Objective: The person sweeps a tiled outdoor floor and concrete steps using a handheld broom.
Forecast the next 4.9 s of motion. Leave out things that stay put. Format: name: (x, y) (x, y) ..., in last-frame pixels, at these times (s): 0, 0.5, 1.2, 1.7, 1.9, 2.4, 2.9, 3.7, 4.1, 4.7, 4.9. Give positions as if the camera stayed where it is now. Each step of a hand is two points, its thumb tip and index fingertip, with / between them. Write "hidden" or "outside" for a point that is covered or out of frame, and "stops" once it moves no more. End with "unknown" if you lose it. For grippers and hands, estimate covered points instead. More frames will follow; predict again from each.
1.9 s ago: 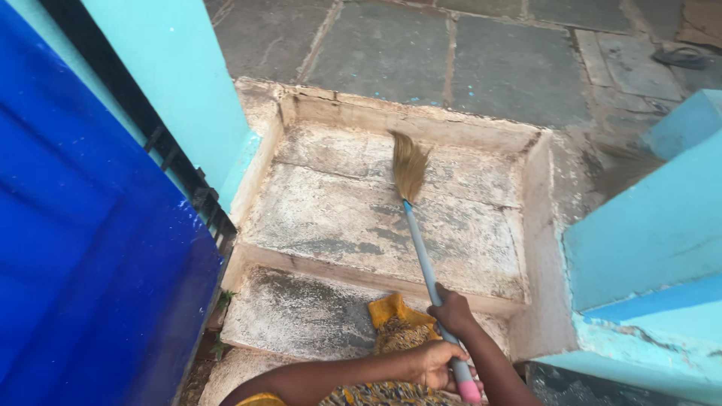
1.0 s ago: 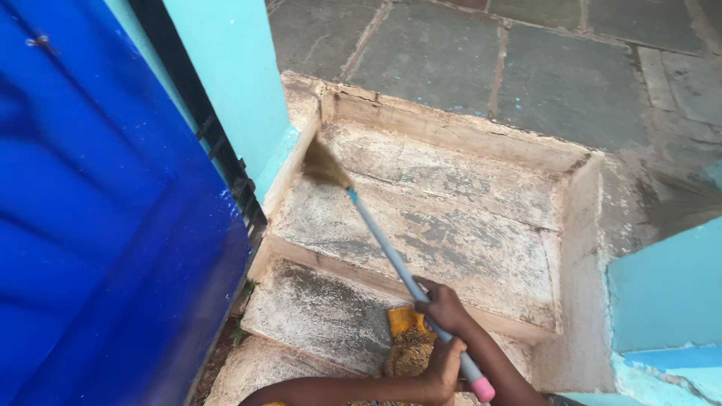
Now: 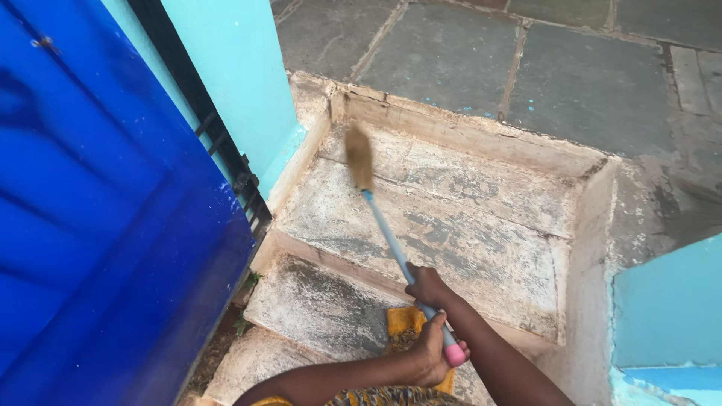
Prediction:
grass broom with grey handle: (394, 244) (439, 251) (422, 235) (411, 249) (412, 247) (412, 247) (414, 253) (403, 256) (400, 254) (392, 276) (390, 293)
left hand: (443, 313)/(455, 330) (471, 324)/(478, 340) (455, 310)/(450, 311) (448, 343)/(445, 342) (451, 350)/(446, 347) (446, 348)/(444, 353) (446, 355)/(444, 356) (418, 368)/(419, 370) (407, 359)/(407, 363) (395, 374)/(394, 374) (387, 374)/(387, 382)
right hand: (408, 289)/(408, 264) (443, 294)/(449, 268) (422, 268)/(424, 253) (414, 290)/(417, 273) (417, 294)/(420, 277) (413, 295)/(420, 274) (414, 297)/(423, 275) (403, 299)/(411, 278) (394, 298)/(407, 276) (380, 314)/(397, 294) (379, 321)/(393, 302)

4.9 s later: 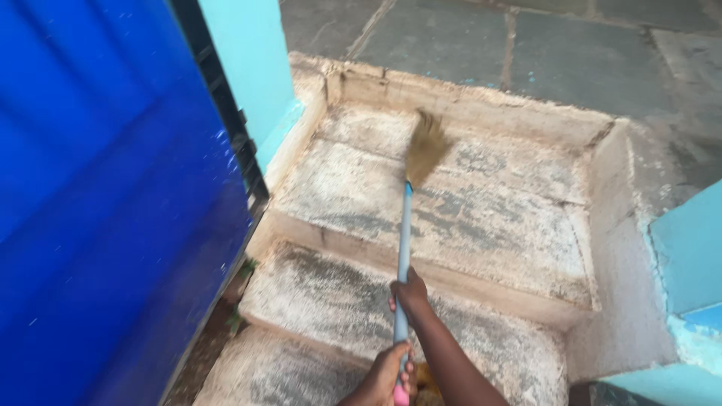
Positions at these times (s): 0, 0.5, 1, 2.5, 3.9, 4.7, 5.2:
grass broom with grey handle: (404, 255) (411, 256) (385, 270) (366, 295) (450, 322) (448, 346) (499, 361)
left hand: (406, 348)/(407, 358) (464, 395)/(461, 381) (420, 369)/(419, 375) (434, 388)/(439, 401) outside outside outside
right hand: (394, 285)/(407, 267) (413, 308)/(426, 277) (382, 303)/(391, 279) (373, 340)/(377, 302) (450, 374)/(465, 337) (445, 381)/(461, 346) (480, 379)/(494, 360)

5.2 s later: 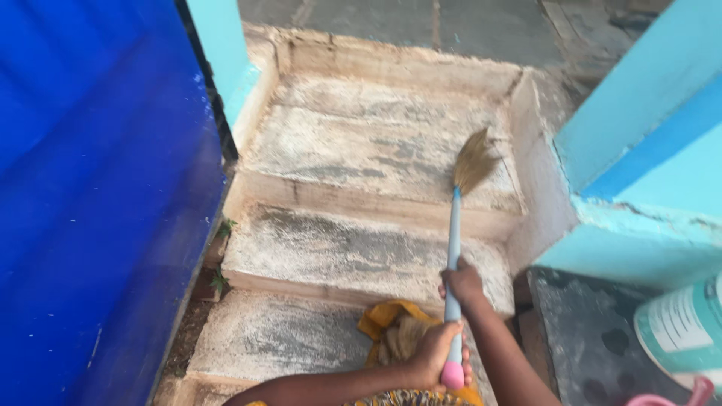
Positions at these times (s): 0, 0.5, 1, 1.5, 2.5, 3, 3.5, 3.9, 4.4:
grass broom with grey handle: (453, 254) (370, 240) (471, 257) (438, 228) (482, 228) (487, 261) (465, 234) (424, 239) (398, 226)
left hand: (458, 323)/(461, 334) (460, 322)/(462, 322) (480, 336)/(479, 338) (499, 314)/(491, 315) (521, 317)/(514, 319) (513, 353)/(498, 347) (516, 334)/(503, 329) (487, 320)/(481, 316) (452, 300)/(450, 300)
right hand: (442, 272)/(449, 260) (392, 275)/(389, 247) (459, 276)/(474, 258) (442, 257)/(444, 231) (480, 255)/(484, 235) (478, 284)/(489, 264) (464, 261)/(468, 236) (433, 271)/(434, 242) (400, 252)/(402, 238)

